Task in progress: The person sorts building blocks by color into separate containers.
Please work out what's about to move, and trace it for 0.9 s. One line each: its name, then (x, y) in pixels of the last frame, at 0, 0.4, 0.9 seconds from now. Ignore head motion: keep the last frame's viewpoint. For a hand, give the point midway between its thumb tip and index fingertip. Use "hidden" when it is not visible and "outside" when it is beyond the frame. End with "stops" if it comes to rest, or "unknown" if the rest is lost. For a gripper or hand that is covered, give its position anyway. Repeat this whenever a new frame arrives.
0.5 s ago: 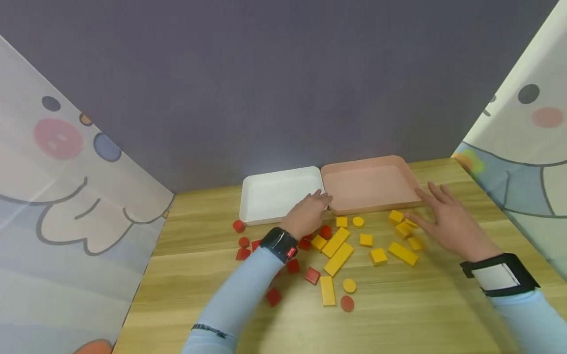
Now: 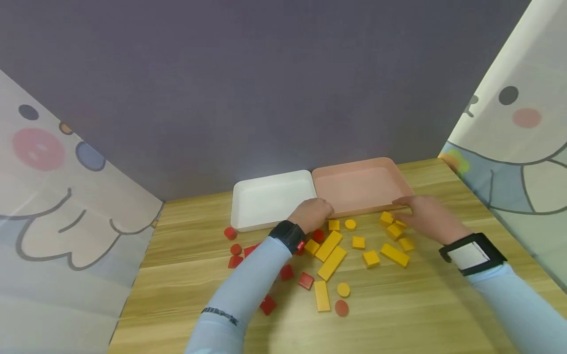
yellow cube block: (386, 218) (384, 217) (385, 202)
right hand: (398, 214) (382, 222) (383, 204)

